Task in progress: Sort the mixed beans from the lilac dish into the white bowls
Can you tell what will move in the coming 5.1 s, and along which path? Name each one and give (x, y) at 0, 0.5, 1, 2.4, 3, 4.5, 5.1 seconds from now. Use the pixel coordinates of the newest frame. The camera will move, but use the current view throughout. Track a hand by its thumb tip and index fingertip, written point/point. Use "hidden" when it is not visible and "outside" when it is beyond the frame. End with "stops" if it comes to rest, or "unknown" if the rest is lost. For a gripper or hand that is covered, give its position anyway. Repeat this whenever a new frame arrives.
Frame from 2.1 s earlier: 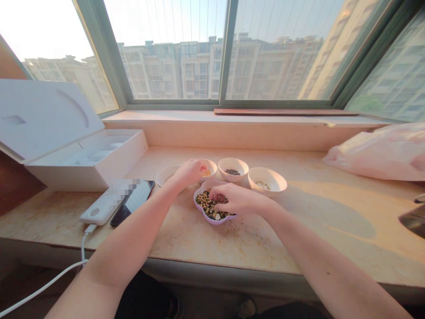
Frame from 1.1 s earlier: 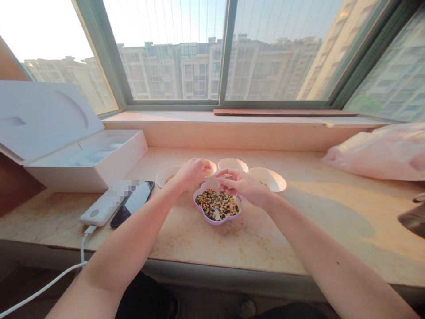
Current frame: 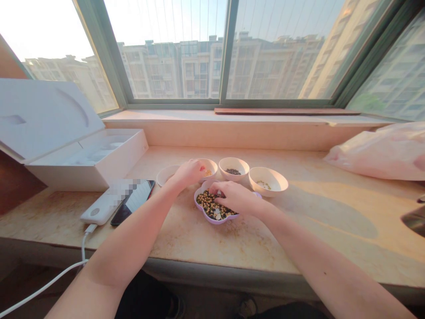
small white bean: hidden hidden (220, 187) (261, 178) hidden hidden hidden
pinch of yellow beans: hidden hidden hidden (222, 196) (212, 166) hidden hidden
left hand: (202, 171)/(201, 177) (204, 171)/(204, 177) (206, 169)/(208, 173) (214, 197)/(220, 203) (210, 167)/(213, 171) (202, 171)/(202, 177) (204, 170)/(206, 174)
right hand: (218, 200)/(211, 199) (217, 197)/(211, 199) (221, 190)/(224, 185) (265, 181)/(258, 178) (228, 184)/(228, 183) (215, 193)/(205, 195) (220, 198)/(206, 194)

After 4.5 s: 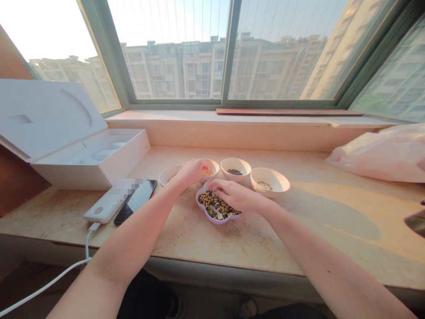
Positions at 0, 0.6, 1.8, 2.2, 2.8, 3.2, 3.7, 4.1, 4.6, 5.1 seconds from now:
small white bean: hidden (217, 197) (251, 165) hidden hidden hidden hidden hidden hidden hidden
pinch of yellow beans: hidden hidden hidden hidden (223, 198) (217, 173) (205, 167) hidden hidden hidden
left hand: (204, 171)/(203, 178) (206, 171)/(208, 174) (210, 194)/(217, 201) (215, 196)/(219, 205) (217, 197)/(219, 206) (216, 173)/(216, 180) (205, 168)/(205, 172) (208, 172)/(210, 172) (211, 173)/(212, 175) (214, 173)/(216, 178)
right hand: (216, 193)/(207, 195) (221, 198)/(207, 194) (253, 167)/(247, 166) (265, 179)/(254, 175) (265, 178)/(255, 174) (255, 173)/(251, 172) (221, 204)/(214, 199) (217, 208)/(218, 209) (218, 202)/(212, 205) (222, 197)/(212, 199)

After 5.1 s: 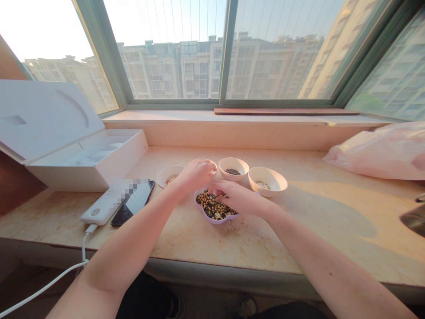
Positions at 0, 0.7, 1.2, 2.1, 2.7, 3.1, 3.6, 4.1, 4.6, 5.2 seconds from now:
pinch of dark beans: (216, 196) (232, 170) hidden hidden hidden hidden hidden hidden hidden hidden
pinch of yellow beans: hidden hidden hidden (219, 179) (200, 169) hidden hidden hidden hidden hidden
pinch of dark beans: hidden hidden hidden hidden hidden hidden (208, 206) (217, 182) (231, 169) hidden
left hand: (212, 173)/(215, 177) (216, 195)/(218, 201) (219, 199)/(219, 208) (217, 179)/(217, 184) (200, 169)/(199, 176) (202, 172)/(202, 177) (205, 175)/(204, 179) (209, 174)/(209, 181) (214, 202)/(218, 206) (217, 208)/(214, 211)
right hand: (220, 197)/(210, 199) (234, 171)/(228, 172) (236, 170)/(230, 171) (235, 172)/(231, 171) (217, 203)/(211, 197) unknown

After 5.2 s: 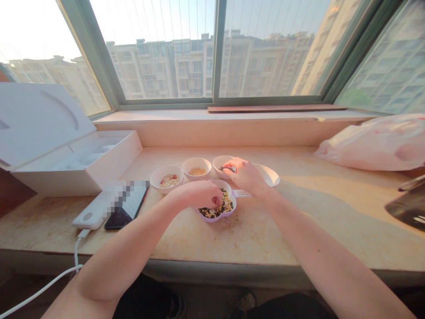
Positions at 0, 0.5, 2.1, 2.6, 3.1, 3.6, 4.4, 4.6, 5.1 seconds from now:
pinch of dark beans: hidden hidden (207, 208) (220, 172) hidden hidden hidden hidden hidden
pinch of yellow beans: hidden hidden hidden hidden hidden (214, 201) (215, 190) (204, 168) hidden
left hand: (212, 206)/(209, 209) (216, 197)/(211, 203) (202, 171)/(203, 173) (208, 174)/(211, 178) (206, 204)/(210, 207) (205, 201)/(206, 209) (213, 194)/(210, 199) (205, 169)/(202, 177) (195, 169)/(194, 174)
right hand: (226, 169)/(223, 171) (226, 170)/(223, 171) (209, 209)/(211, 211) (220, 175)/(225, 177) (233, 165)/(232, 161) (230, 167)/(230, 170) (228, 168)/(227, 171) (222, 175)/(221, 177) (216, 213)/(214, 200)

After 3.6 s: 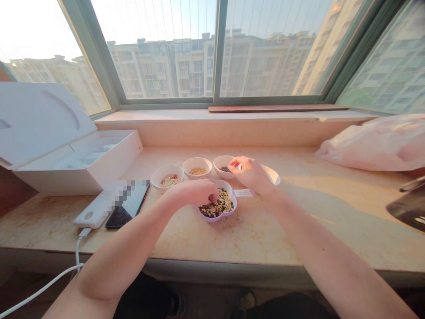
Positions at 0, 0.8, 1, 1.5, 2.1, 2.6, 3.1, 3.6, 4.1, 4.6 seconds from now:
pinch of yellow beans: (214, 200) (215, 190) (205, 167) hidden hidden hidden hidden hidden hidden hidden
small yellow bean: hidden hidden hidden hidden hidden hidden (213, 188) (218, 175) (204, 165) hidden
left hand: (205, 201)/(206, 209) (213, 194)/(211, 198) (205, 169)/(202, 177) (195, 168)/(194, 174) (203, 171)/(201, 177) (205, 171)/(202, 177) (206, 169)/(206, 177) (219, 177)/(222, 176) (201, 168)/(207, 167) (195, 171)/(199, 172)
right hand: (231, 167)/(231, 170) (229, 168)/(228, 170) (222, 175)/(221, 177) (217, 212)/(215, 200) (216, 200)/(219, 205) (222, 196)/(218, 200) (214, 189)/(215, 193) (214, 176)/(218, 179) (222, 190)/(216, 193) (222, 197)/(214, 202)

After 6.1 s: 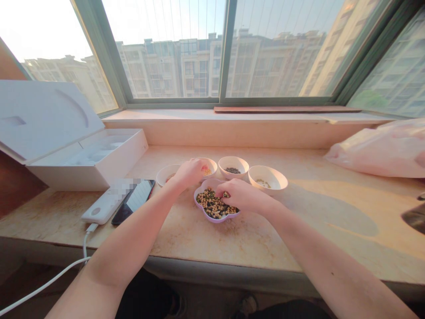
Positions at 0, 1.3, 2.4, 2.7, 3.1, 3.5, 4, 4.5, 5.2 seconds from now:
pinch of dark beans: hidden (240, 162) (241, 162) (240, 162) (236, 166) (226, 171) hidden hidden hidden
pinch of yellow beans: hidden hidden (224, 195) (224, 193) (210, 167) (205, 167) hidden hidden hidden
left hand: (208, 174)/(207, 174) (217, 200)/(222, 203) (211, 197)/(222, 202) (216, 197)/(223, 202) (208, 166)/(210, 169) (200, 169)/(208, 167) (208, 172)/(213, 171) (208, 173)/(213, 175) (206, 172)/(211, 175)
right hand: (227, 199)/(219, 203) (242, 167)/(238, 166) (245, 165)/(238, 164) (244, 166)/(238, 165) (237, 167)/(235, 168) (228, 174)/(226, 176) (209, 216)/(202, 196) (212, 200)/(210, 205) (212, 198)/(212, 201)

